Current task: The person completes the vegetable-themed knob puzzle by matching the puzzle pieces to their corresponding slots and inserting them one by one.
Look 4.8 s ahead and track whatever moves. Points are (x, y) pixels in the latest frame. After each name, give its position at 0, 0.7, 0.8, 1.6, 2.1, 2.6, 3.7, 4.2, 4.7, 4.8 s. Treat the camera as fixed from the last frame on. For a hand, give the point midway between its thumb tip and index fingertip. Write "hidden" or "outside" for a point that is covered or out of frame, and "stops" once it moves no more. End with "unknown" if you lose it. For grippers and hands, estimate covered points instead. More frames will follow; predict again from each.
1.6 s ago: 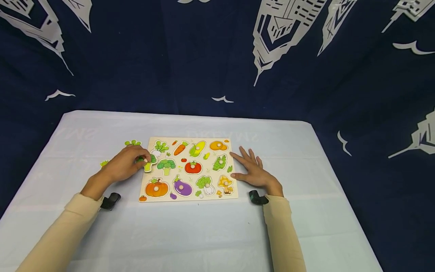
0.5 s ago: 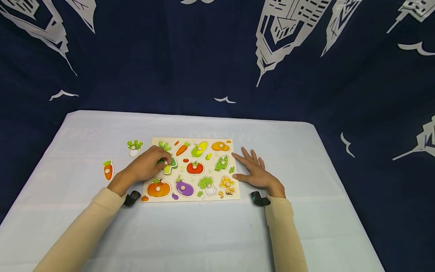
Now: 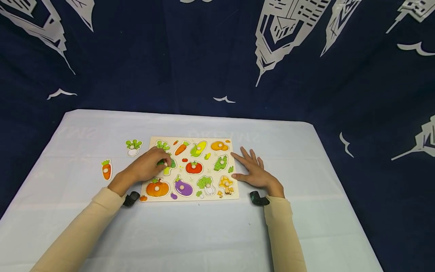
white radish puzzle piece: (133, 147) (133, 147) (133, 147) (133, 147) (133, 147) (134, 149) (135, 149) (141, 147) (150, 148) (152, 148)
left hand: (173, 167) (174, 168) (174, 168) (163, 157) (147, 147) (137, 147) (139, 149) (145, 147) (155, 148) (157, 149)

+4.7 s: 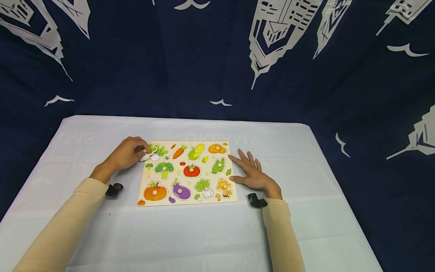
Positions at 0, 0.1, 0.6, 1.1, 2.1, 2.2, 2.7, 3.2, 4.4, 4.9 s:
white radish puzzle piece: (147, 152) (149, 152) (158, 153) stops
orange carrot puzzle piece: (104, 174) (104, 174) (104, 174) (104, 174) (104, 174) (104, 174) (104, 174) (104, 174) (105, 175) (112, 169)
left hand: (152, 152) (154, 153) (162, 153) (164, 154) (155, 151) (153, 152) (134, 157) (114, 169) (112, 176) (119, 171)

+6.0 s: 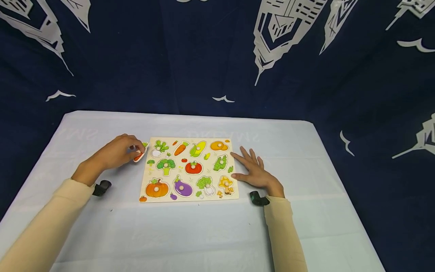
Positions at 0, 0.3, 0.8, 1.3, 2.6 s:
orange carrot puzzle piece: (140, 153) (155, 150) (170, 149) (179, 149) (180, 148)
left hand: (146, 154) (160, 152) (174, 150) (183, 151) (186, 151)

